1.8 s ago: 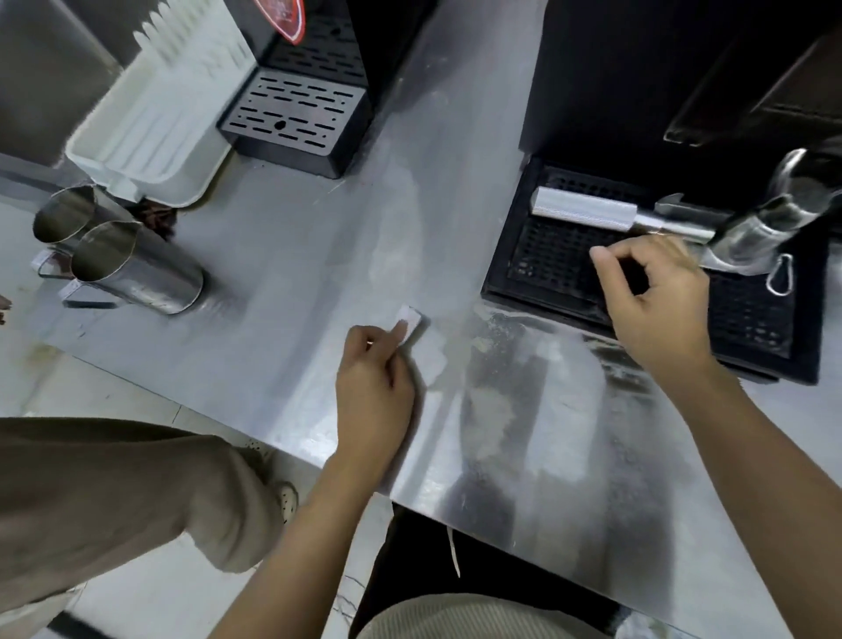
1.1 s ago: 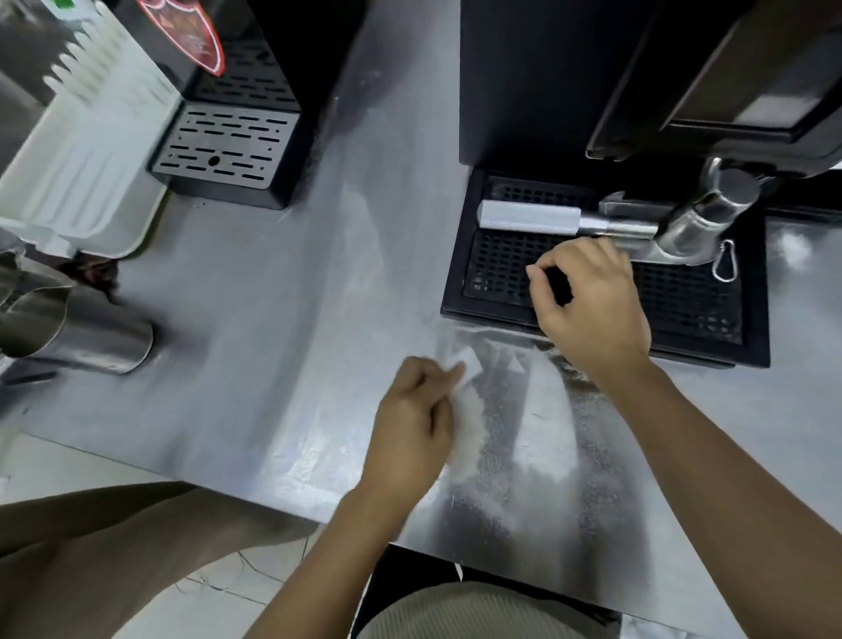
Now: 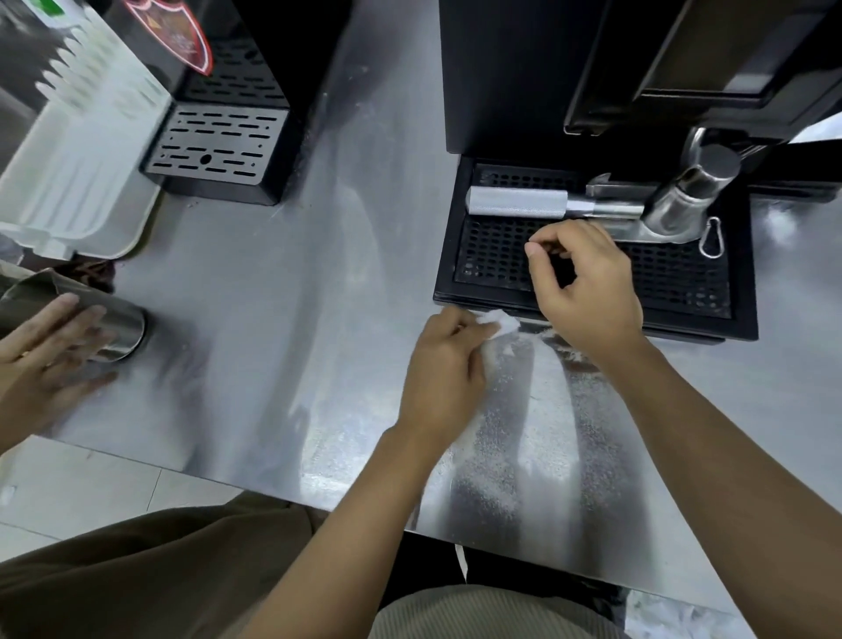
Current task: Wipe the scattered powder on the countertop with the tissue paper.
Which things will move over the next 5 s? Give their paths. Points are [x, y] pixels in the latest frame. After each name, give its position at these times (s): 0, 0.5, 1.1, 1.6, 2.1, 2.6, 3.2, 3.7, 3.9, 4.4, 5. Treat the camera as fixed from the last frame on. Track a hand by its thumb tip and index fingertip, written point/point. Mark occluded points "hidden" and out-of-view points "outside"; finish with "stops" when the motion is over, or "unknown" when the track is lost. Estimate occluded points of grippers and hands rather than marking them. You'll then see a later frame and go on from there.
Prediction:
folded white tissue: [496, 324] [541, 330] [568, 335] [580, 336] [525, 326] [421, 320] [394, 326] [357, 347] [419, 368] [384, 384] [408, 398]
left hand: [469, 343]/[491, 323] [516, 353]/[542, 331] [534, 353]/[560, 337] [555, 345]/[564, 330] [502, 350]/[518, 323] [402, 341]/[419, 319] [374, 352]/[393, 326] [344, 373]/[359, 351] [406, 402]/[418, 367] [375, 419]/[384, 392] [400, 433]/[408, 405]
right hand: [539, 243]/[534, 246] [585, 262]/[576, 264] [593, 259]/[583, 264] [593, 260]/[584, 267] [593, 260]/[584, 267] [595, 256]/[583, 265] [598, 252]/[588, 260] [571, 277]/[567, 256] [556, 305]/[550, 272] [600, 317]/[588, 269] [595, 332]/[599, 272]

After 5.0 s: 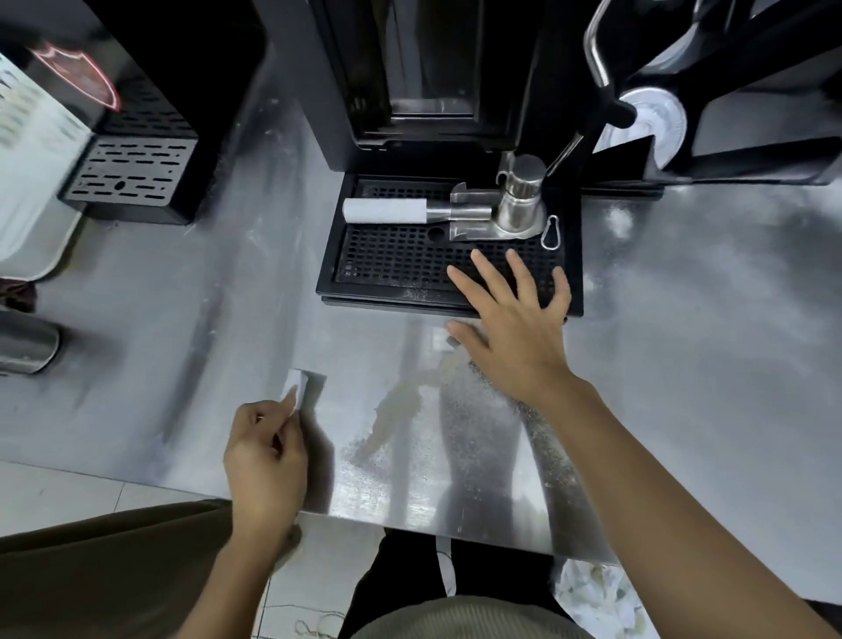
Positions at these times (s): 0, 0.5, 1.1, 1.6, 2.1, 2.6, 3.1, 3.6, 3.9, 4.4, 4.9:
folded white tissue: [295, 389] [294, 405] [318, 432] [397, 399] [477, 408] [447, 371] [404, 338] [455, 370] [357, 367] [304, 332] [330, 321]
left hand: [286, 421]/[295, 395] [288, 429]/[299, 406] [307, 455]/[314, 432] [382, 433]/[394, 409] [457, 437]/[475, 409] [437, 401]/[446, 370] [391, 366]/[399, 344] [435, 393]/[452, 374] [338, 396]/[353, 373] [292, 348]/[305, 329] [315, 345]/[329, 323]
right hand: [453, 319]/[456, 267] [469, 332]/[479, 271] [469, 334]/[485, 265] [501, 300]/[497, 267] [509, 305]/[487, 282] [512, 307]/[488, 284] [512, 307]/[488, 284] [463, 325]/[476, 268] [407, 340]/[407, 288] [401, 325]/[418, 270] [393, 337]/[392, 335]

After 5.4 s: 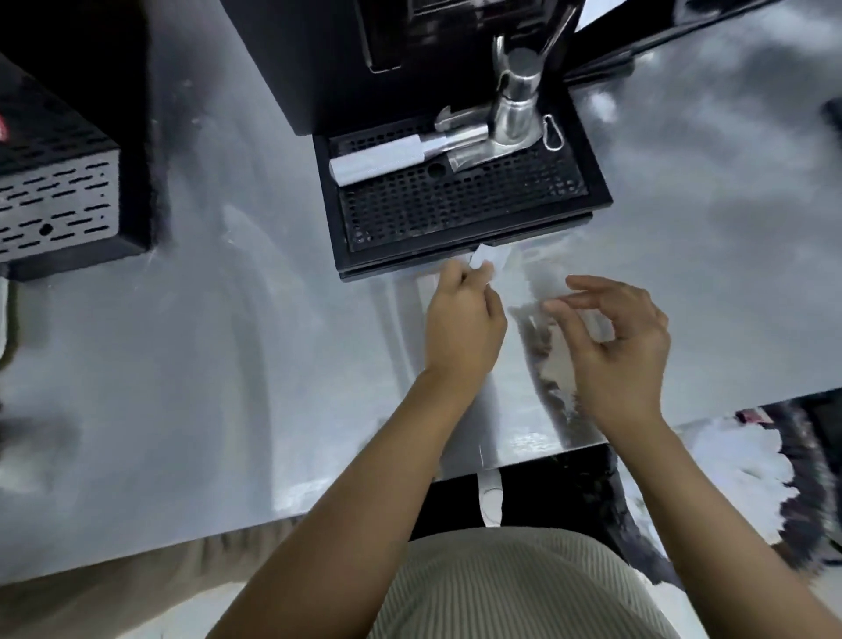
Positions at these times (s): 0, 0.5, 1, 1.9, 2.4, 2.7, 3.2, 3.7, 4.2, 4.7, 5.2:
folded white tissue: [488, 260] [479, 256] [553, 235] [569, 235] [600, 224] [677, 158] [627, 127] [627, 112] [611, 74] [617, 80] [626, 85]
left hand: [477, 289]/[486, 267] [470, 277]/[478, 254] [539, 259]/[550, 241] [564, 262]/[563, 243] [593, 251]/[595, 227] [657, 181]/[666, 165] [594, 132]/[595, 133] [604, 123]/[601, 122] [601, 97]/[592, 93] [597, 104]/[599, 79] [608, 107]/[613, 91]
right hand: [555, 299]/[557, 306] [699, 275]/[672, 280] [737, 272]/[733, 289] [715, 262]/[707, 241] [749, 228]/[751, 226] [781, 193]/[790, 245] [755, 222]/[739, 210] [776, 192]/[767, 200] [773, 194]/[760, 198] [797, 192]/[787, 185] outside

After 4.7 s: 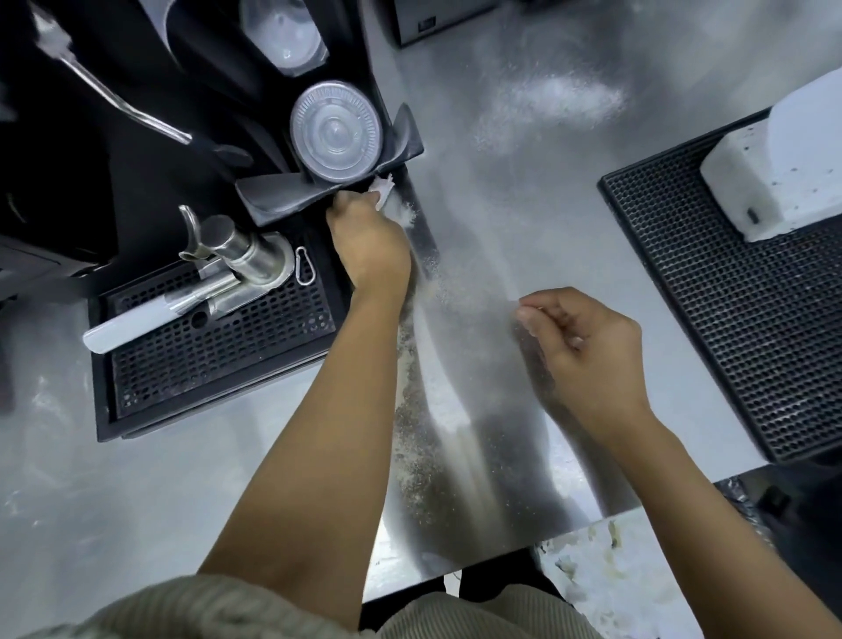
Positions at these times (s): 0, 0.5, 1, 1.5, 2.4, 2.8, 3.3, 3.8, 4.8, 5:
folded white tissue: [382, 192] [392, 196] [405, 206] [413, 199] [475, 350] [455, 331] [432, 377] [392, 389] [275, 472] [325, 462]
left hand: [363, 221]/[367, 192] [374, 222]/[385, 202] [384, 230]/[395, 214] [398, 214]/[406, 198] [437, 361]/[460, 354] [421, 360]/[443, 344] [407, 403]/[423, 383] [379, 423]/[392, 396] [270, 513]/[277, 478] [316, 496]/[327, 467]
right hand: [528, 312]/[519, 306] [621, 245]/[611, 233] [645, 238]/[623, 218] [644, 236]/[621, 219] [647, 241]/[623, 221] [564, 318]/[542, 312] [503, 434]/[509, 399] [493, 440]/[509, 397] [514, 421]/[477, 416] [497, 429]/[470, 428]

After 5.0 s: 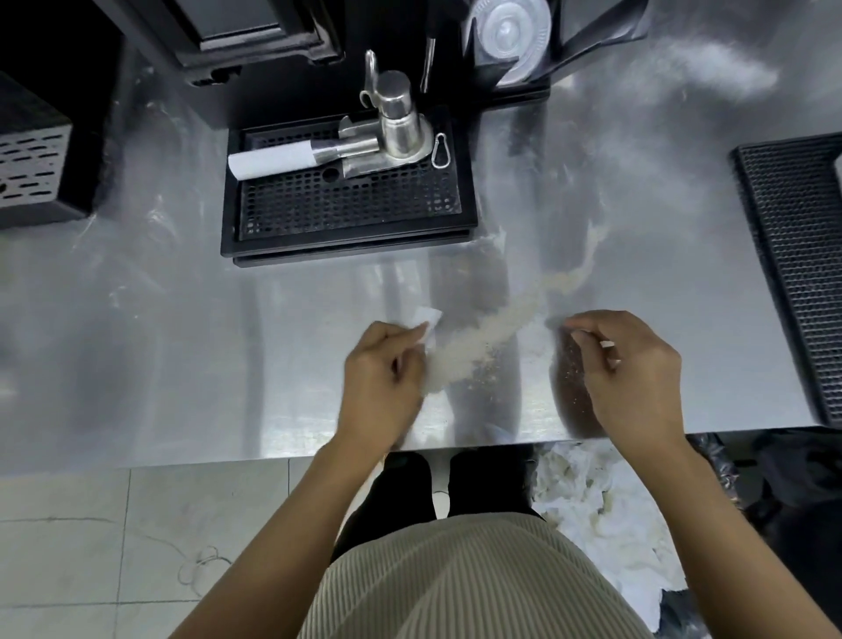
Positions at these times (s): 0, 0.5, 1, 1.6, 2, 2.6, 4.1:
folded white tissue: [424, 323] [380, 365] [487, 337] [514, 296] [461, 360] [486, 304] [661, 302]
left hand: [408, 350]/[425, 328] [373, 390]/[389, 364] [478, 360]/[494, 328] [508, 320]/[522, 288] [458, 377]/[489, 381] [481, 317]/[488, 315] [641, 315]/[657, 308]
right hand: [588, 333]/[566, 325] [599, 331]/[580, 324] [608, 335]/[592, 326] [639, 348]/[623, 340] [651, 345]/[639, 342] [682, 365]/[672, 352] [812, 562]/[819, 544]

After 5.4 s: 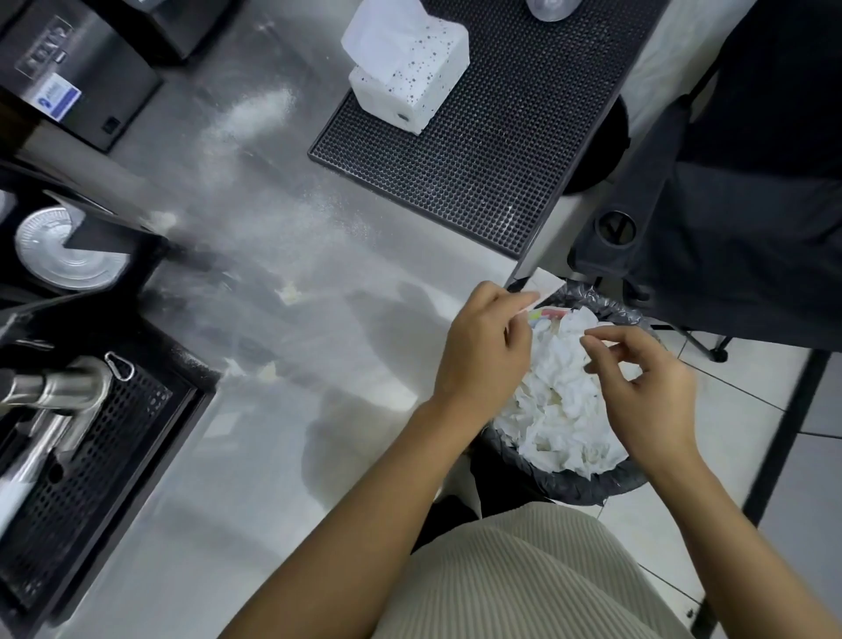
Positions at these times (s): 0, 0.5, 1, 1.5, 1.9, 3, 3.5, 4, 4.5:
folded white tissue: [538, 289] [443, 314] [224, 446] [152, 595] [140, 594] outside outside [265, 594] [225, 629]
left hand: [516, 310]/[532, 290] [442, 313]/[451, 303] [226, 441]/[228, 436] [137, 590]/[161, 584] [123, 607]/[133, 591] outside outside [272, 622]/[263, 588] outside/[216, 621]
right hand: [590, 339]/[584, 337] [552, 310]/[563, 340] [392, 369]/[389, 370] [207, 526]/[211, 520] [160, 585]/[152, 569] outside [174, 625]/[172, 605] [235, 513]/[219, 527] [235, 456]/[244, 462]

